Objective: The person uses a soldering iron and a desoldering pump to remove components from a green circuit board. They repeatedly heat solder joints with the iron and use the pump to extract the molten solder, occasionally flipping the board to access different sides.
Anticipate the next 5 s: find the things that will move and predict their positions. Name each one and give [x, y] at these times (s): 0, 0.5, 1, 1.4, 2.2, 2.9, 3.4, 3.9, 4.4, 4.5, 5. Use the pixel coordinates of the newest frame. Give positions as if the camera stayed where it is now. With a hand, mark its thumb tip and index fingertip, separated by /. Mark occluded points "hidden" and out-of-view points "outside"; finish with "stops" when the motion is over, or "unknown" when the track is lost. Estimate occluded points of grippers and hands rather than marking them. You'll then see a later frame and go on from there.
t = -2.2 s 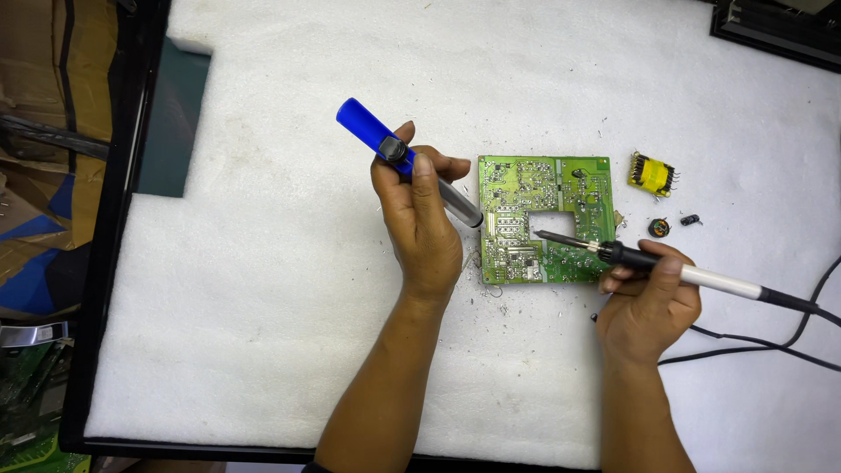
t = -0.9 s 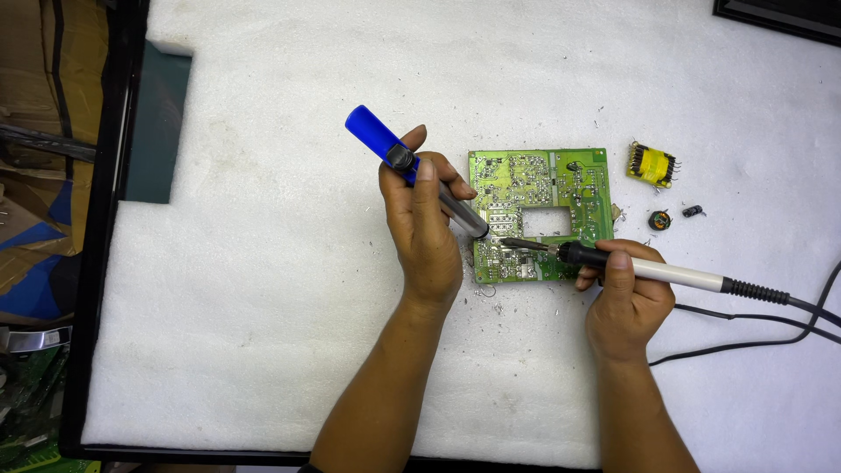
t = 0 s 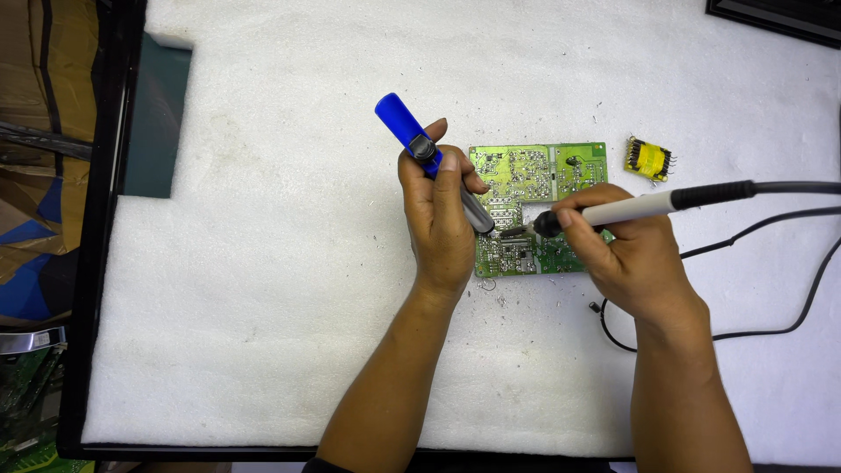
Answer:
blue and silver desoldering pump: [432, 162] [433, 162] [436, 162] [440, 160] [435, 160] [435, 160] [436, 163] [487, 174] [383, 183] [380, 178] [393, 180]
black and white soldering iron: [605, 213] [578, 215] [596, 208] [627, 299] [606, 311] [572, 336] [582, 330] [643, 317] [615, 321] stops
left hand: [446, 159]/[445, 130] [447, 160]/[444, 130] [452, 162]/[447, 131] [456, 160]/[448, 130] [452, 158]/[442, 129] [449, 157]/[440, 127] [450, 160]/[443, 129] [510, 188]/[512, 153] [348, 158]/[406, 165] [358, 156]/[367, 132] [355, 158]/[380, 131]
right hand: [566, 215]/[558, 217] [542, 221]/[537, 210] [552, 208]/[554, 198] [597, 279]/[600, 267] [580, 292]/[584, 281] [549, 306]/[557, 302] [557, 306]/[567, 300] [626, 296]/[633, 287] [585, 299]/[595, 292] stops

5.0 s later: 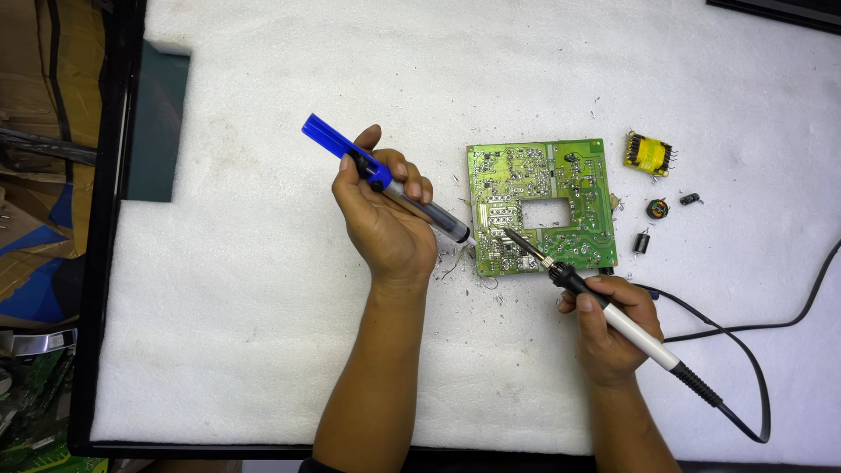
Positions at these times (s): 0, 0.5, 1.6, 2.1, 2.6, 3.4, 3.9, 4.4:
blue and silver desoldering pump: [386, 180] [421, 195] [437, 201] [394, 174] [413, 171] stops
black and white soldering iron: [611, 314] [604, 296] [575, 292] [751, 286] [629, 281] [621, 283] [614, 281] [600, 298]
left hand: [347, 159]/[372, 132] [383, 164]/[399, 152] [402, 164]/[421, 155] [386, 161]/[387, 134] [400, 159]/[409, 135] [406, 158]/[412, 135] [412, 159]/[415, 136] [418, 159]/[416, 137]
right hand: [584, 295]/[590, 287] [575, 281]/[588, 264] [526, 271]/[558, 260] [746, 271]/[755, 239] [600, 266]/[597, 257] [590, 265]/[586, 260] [575, 265]/[582, 256] [568, 281]/[575, 274]

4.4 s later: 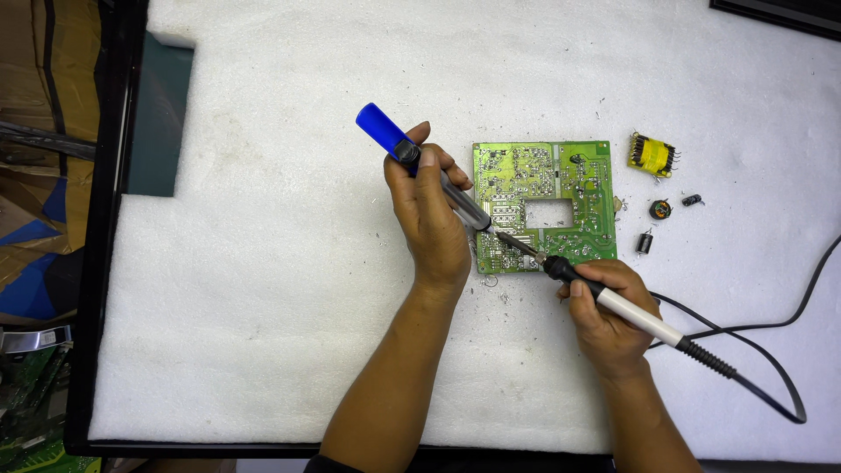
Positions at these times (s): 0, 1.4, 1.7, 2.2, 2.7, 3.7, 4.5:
blue and silver desoldering pump: [422, 167] [426, 166] [431, 169] [402, 178] [366, 178] [481, 211] [431, 200]
black and white soldering iron: [606, 297] [593, 314] [625, 298] [687, 285] [690, 277] [666, 277] [650, 278]
left hand: [429, 156]/[427, 134] [435, 159]/[430, 134] [441, 161]/[438, 135] [379, 184]/[422, 160] [343, 161]/[329, 122] [510, 195]/[515, 180] [442, 175]/[459, 169]
right hand: [574, 280]/[581, 273] [565, 296]/[566, 288] [599, 287]/[597, 276] [667, 273]/[670, 257] [673, 268]/[668, 253] [644, 262]/[632, 262] [622, 263]/[623, 262]

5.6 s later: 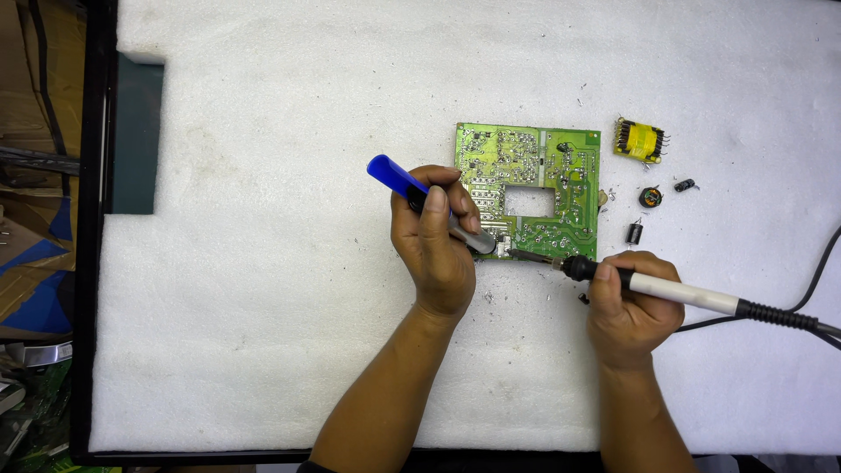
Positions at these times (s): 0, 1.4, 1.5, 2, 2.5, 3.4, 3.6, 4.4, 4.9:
blue and silver desoldering pump: [430, 206] [416, 194] [419, 194] [418, 195] [420, 190] [432, 189] [494, 198] [380, 193] [365, 185]
black and white soldering iron: [641, 282] [638, 260] [635, 260] [636, 261] [631, 275] [631, 275] [701, 268] [725, 255] [715, 236]
left hand: [436, 192]/[454, 178] [426, 181]/[438, 165] [430, 180]/[441, 167] [431, 182]/[440, 166] [439, 179]/[442, 162] [453, 182]/[456, 162] [520, 202]/[521, 169] [346, 160]/[352, 118] [368, 143]/[359, 119]
right hand: [608, 256]/[616, 266] [612, 243]/[610, 252] [606, 243]/[606, 254] [607, 243]/[606, 254] [590, 259]/[598, 261] [587, 265]/[599, 264] [677, 247]/[674, 252] [714, 234]/[698, 241] [715, 228]/[710, 214]

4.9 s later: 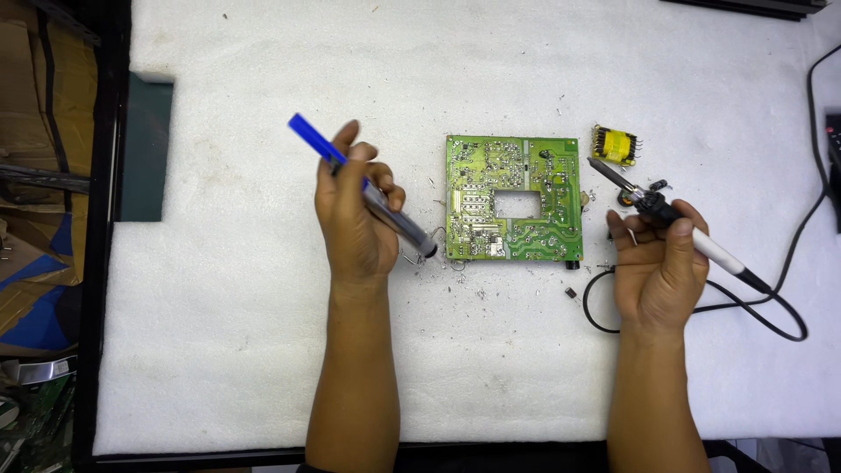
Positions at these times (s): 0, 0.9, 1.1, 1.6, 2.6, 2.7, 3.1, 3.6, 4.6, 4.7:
blue and silver desoldering pump: [363, 188] [414, 199] [416, 190] [410, 210] [409, 208] [410, 209] [404, 213] [400, 210] [447, 234] [454, 222]
black and white soldering iron: [683, 229] [667, 213] [688, 210] [719, 226] [647, 247] [645, 242] [657, 248] [650, 257] [690, 229] [702, 230]
green and tan circuit board: [513, 198] [513, 205] [516, 195] [502, 225] [488, 223] [488, 223] [485, 223] [486, 222] [506, 181] [510, 172]
left hand: [365, 149]/[356, 128] [449, 179]/[433, 159] [454, 175]/[446, 147] [438, 234]/[440, 214] [424, 222]/[414, 193] [427, 223]/[416, 199] [424, 218]/[410, 222] [418, 210]/[408, 228] [465, 229]/[466, 211] [477, 198]/[476, 191]
right hand: [682, 221]/[678, 209] [668, 193]/[650, 181] [702, 195]/[677, 181] [744, 224]/[718, 202] [643, 241]/[635, 222] [645, 239]/[635, 220] [663, 247]/[656, 230] [658, 255]/[645, 235] [713, 233]/[695, 222] [724, 235]/[707, 222]

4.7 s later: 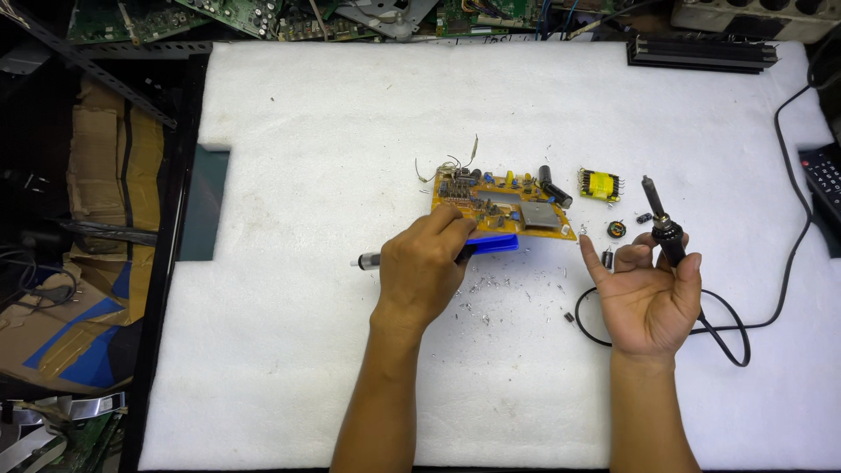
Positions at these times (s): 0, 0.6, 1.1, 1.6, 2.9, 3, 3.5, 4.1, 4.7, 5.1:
blue and silver desoldering pump: [453, 251] [415, 161] [345, 225] [352, 245] [446, 242] [445, 241] [421, 245] [434, 242] [437, 243] [406, 245]
black and white soldering iron: [675, 252] [690, 260] [627, 291] [487, 283] [576, 245] [571, 248] [541, 275] [546, 268] [661, 219] [687, 213]
green and tan circuit board: [499, 208] [499, 207] [482, 222] [475, 213] [477, 203] [476, 203] [481, 210] [494, 213] [550, 185] [570, 185]
left hand: [472, 230]/[470, 224] [445, 171]/[442, 178] [355, 189]/[358, 187] [335, 205]/[340, 201] [483, 222]/[456, 204] [478, 221]/[455, 203] [451, 232]/[455, 209] [481, 242]/[462, 210] [475, 225]/[462, 205] [418, 204]/[429, 191]
right hand: [694, 255]/[679, 245] [708, 265]/[699, 253] [614, 283]/[624, 258] [474, 287]/[467, 271] [528, 245]/[558, 216] [526, 248]/[553, 222] [495, 279]/[524, 256] [507, 275]/[532, 248] [627, 212]/[666, 198] [665, 192]/[694, 183]

